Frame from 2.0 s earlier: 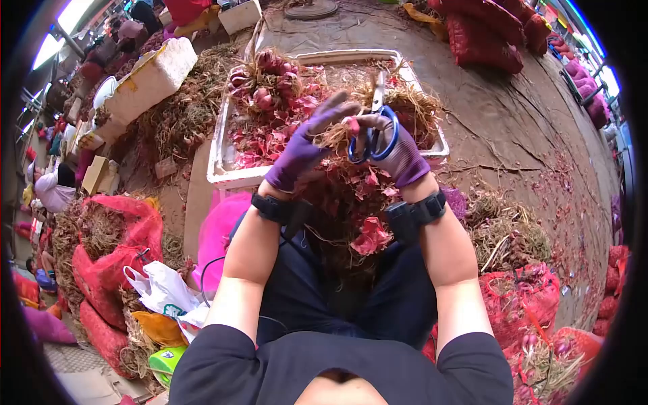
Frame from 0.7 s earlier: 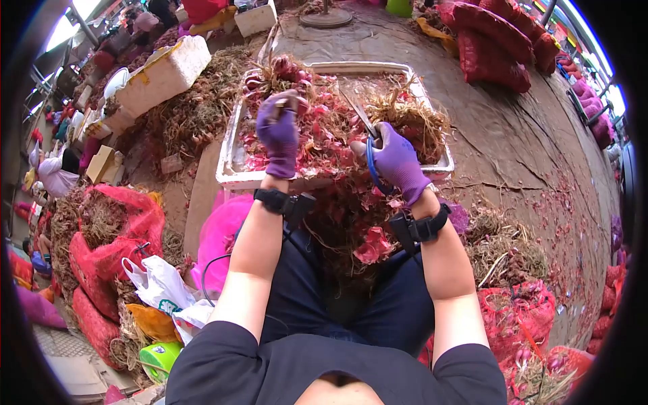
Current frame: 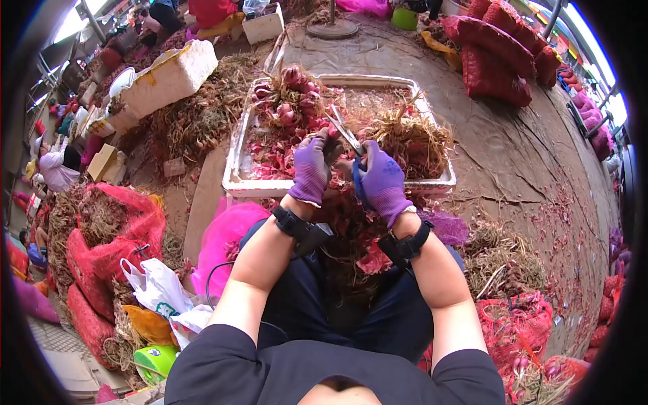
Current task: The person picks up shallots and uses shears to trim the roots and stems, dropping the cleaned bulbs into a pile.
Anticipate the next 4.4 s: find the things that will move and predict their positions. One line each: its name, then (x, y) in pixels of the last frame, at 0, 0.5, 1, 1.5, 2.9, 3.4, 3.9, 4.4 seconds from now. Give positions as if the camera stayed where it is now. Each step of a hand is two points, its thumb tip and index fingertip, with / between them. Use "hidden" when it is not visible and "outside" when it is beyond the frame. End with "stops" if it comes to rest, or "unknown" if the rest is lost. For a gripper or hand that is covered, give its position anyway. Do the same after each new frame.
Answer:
blue-handled shears: (357, 152) (389, 141) (381, 145) (396, 143) (406, 136) (384, 164) (385, 137) (373, 135)
small red shallot cluster: (329, 136) (362, 146) (340, 131) (344, 133) (385, 143) (346, 117) (334, 120) (357, 137)
left hand: (322, 131)/(328, 130) (365, 142)/(372, 139) (346, 137)/(350, 133) (347, 142)/(352, 135) (394, 151)/(387, 127) (359, 125)/(356, 115) (345, 132)/(347, 112) (360, 155)/(358, 121)
right hand: (339, 165)/(365, 152) (367, 144)/(368, 140) (360, 150)/(387, 139) (379, 134)/(393, 140) (390, 133)/(386, 133) (391, 156)/(367, 185) (379, 123)/(366, 142) (368, 148)/(371, 130)

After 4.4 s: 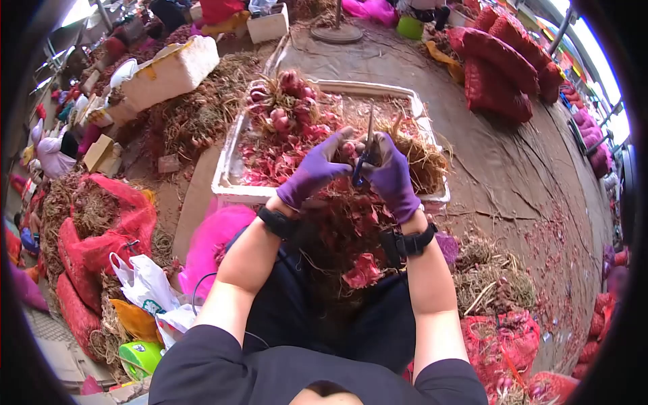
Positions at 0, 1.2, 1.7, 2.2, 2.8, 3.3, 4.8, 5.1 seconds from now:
blue-handled shears: (367, 148) (404, 151) (389, 143) (387, 141) (399, 144) (392, 142) (400, 142) (369, 148)
small red shallot cluster: (350, 149) (362, 154) (362, 149) (357, 149) (365, 155) (363, 154) (339, 142) (351, 154)
left hand: (352, 168)/(352, 132) (350, 165)/(360, 140) (359, 160)/(358, 130) (357, 166)/(355, 127) (363, 164)/(372, 149) (363, 165)/(368, 146) (335, 143)/(349, 132) (348, 148)/(358, 151)
right hand: (361, 161)/(365, 142) (383, 151)/(390, 142) (366, 153)/(378, 141) (366, 148)/(378, 132) (381, 152)/(388, 139) (373, 149)/(385, 138) (380, 141)/(394, 129) (357, 158)/(365, 143)

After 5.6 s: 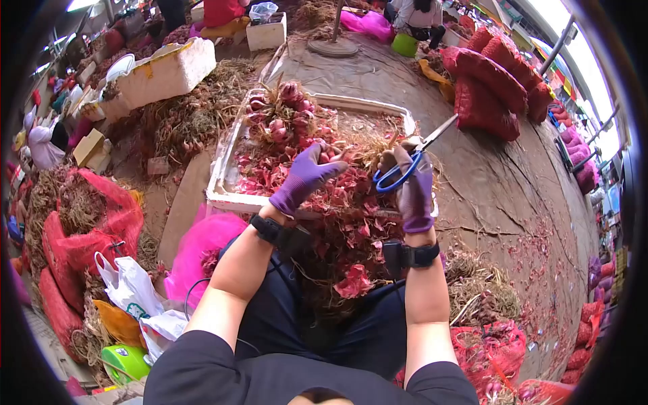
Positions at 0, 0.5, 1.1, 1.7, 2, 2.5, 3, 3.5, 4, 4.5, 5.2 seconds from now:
blue-handled shears: (417, 152) (359, 172) (391, 160) (391, 157) (401, 152) (373, 179) (388, 162) (379, 163) (390, 166) (368, 161) (368, 172)
small red shallot cluster: (328, 155) (324, 149) (337, 162) (352, 170) (356, 166) (333, 147) (360, 169) (345, 160) (361, 166) (311, 139) (329, 142)
left hand: (345, 163)/(338, 157) (339, 155)/(330, 150) (344, 174)/(336, 155) (357, 185)/(359, 158) (357, 175)/(366, 156) (341, 159)/(334, 134) (363, 181)/(368, 150) (336, 151)/(350, 145) (336, 186)/(346, 152) (304, 137)/(314, 125) (332, 148)/(331, 128)
right hand: (396, 151)/(401, 145) (342, 183)/(362, 176) (367, 159)/(375, 163) (371, 164)/(378, 151) (380, 159)/(386, 145) (355, 180)/(364, 185) (366, 164)/(373, 158) (356, 166)/(366, 159) (374, 161)/(374, 157) (348, 180)/(373, 160) (351, 172)/(365, 173)

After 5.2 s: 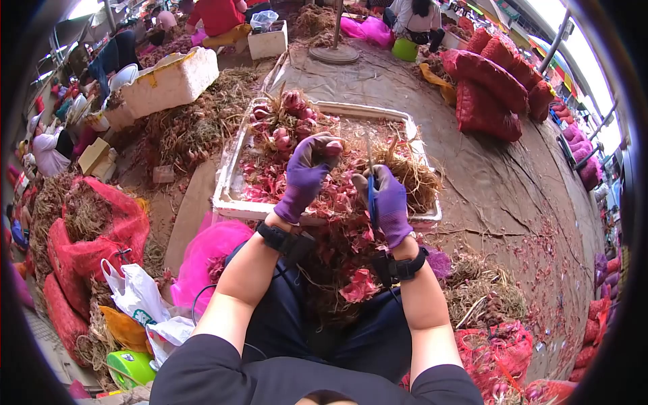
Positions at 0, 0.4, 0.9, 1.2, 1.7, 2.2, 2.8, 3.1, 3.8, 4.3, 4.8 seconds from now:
blue-handled shears: (371, 177) (360, 178) (358, 183) (377, 180) (436, 161) (427, 162) (434, 165) (431, 169) (379, 155) (380, 157) (397, 156)
small red shallot cluster: (331, 149) (330, 147) (333, 148) (332, 149) (260, 143) hidden hidden hidden hidden hidden hidden
red shallot: hidden hidden hidden hidden hidden hidden hidden hidden (367, 167) (357, 168) (343, 141)
shallot bundle with long dry stalks: (409, 179) (409, 179) (409, 179) (409, 179) (409, 179) (409, 179) (409, 179) (412, 167) (392, 185) (381, 198) (404, 182)
left hand: (335, 155)/(333, 135) (336, 157)/(328, 140) (338, 156)/(329, 139) (333, 156)/(332, 145) (239, 150)/(258, 137) (205, 261)/(205, 248) (386, 196)/(395, 180) (377, 176)/(379, 168) (376, 168)/(378, 162) (358, 179)/(361, 172) (350, 150)/(351, 134)
right hand: (353, 178)/(368, 178) (338, 190)/(363, 183) (340, 187)/(362, 189) (363, 169)/(377, 180) (423, 157)/(427, 152) (414, 160)/(415, 151) (423, 161)/(428, 159) (420, 166)/(425, 167) (377, 162)/(383, 156) (381, 162)/(385, 160) (384, 158)/(391, 158)

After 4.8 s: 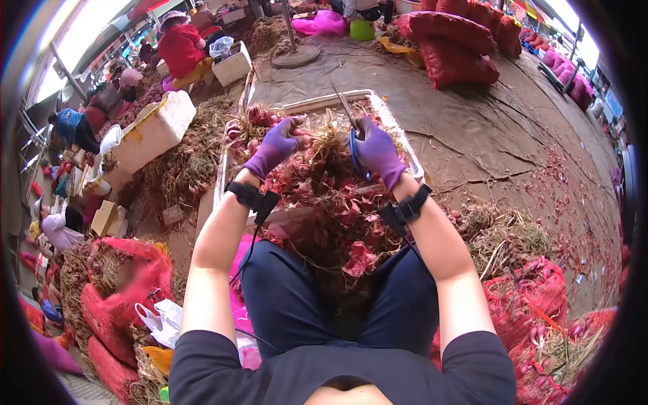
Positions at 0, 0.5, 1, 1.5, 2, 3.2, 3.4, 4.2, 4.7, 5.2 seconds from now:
blue-handled shears: (354, 130) (335, 165) (352, 138) (354, 133) (342, 150) (345, 144) (341, 145) (356, 139) (333, 150) (334, 148)
red shallot: (301, 134) (306, 142) (321, 149) (322, 154) (321, 152) (329, 154) (327, 157) (337, 145) (324, 154) (322, 154)
left hand: (309, 139)/(307, 125) (307, 140)/(310, 135) (316, 149)/(318, 139) (326, 157)/(328, 150) (324, 159)/(321, 150) (328, 163)/(328, 147) (326, 165)/(326, 153) (307, 147)/(302, 139) (322, 161)/(318, 148) (324, 161)/(323, 145)
right hand: (341, 136)/(351, 133) (331, 154)/(324, 178) (328, 149)/(340, 135) (339, 150)/(340, 134) (328, 153)/(337, 139) (331, 156)/(337, 139) (331, 160)/(334, 139) (340, 149)/(349, 138) (327, 161)/(332, 140) (332, 159)/(334, 139)

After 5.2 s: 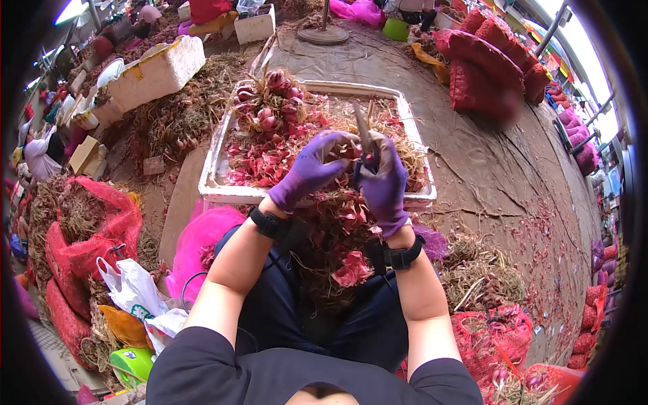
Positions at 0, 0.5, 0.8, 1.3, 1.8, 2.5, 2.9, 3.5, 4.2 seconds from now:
blue-handled shears: (366, 148) (356, 152) (416, 143) (387, 147) (363, 152) (338, 165) (363, 157) (376, 148) (365, 156)
red shallot: (350, 150) (339, 150) (384, 139) (356, 154) (351, 157) (310, 138) (315, 148) (347, 159) (356, 153)
left hand: (351, 158)/(354, 141) (342, 152)/(344, 147) (320, 147)/(323, 135) (351, 170)/(360, 138) (353, 156)/(359, 149) (302, 125)/(316, 135) (301, 126)/(321, 134) (344, 144)/(356, 149) (348, 153)/(350, 137)
right hand: (360, 159)/(370, 138) (352, 162)/(358, 140) (397, 140)/(399, 135) (367, 149)/(369, 143) (352, 166)/(356, 147) (322, 187)/(344, 162) (335, 169)/(360, 156) (354, 154)/(354, 145) (354, 156)/(362, 147)

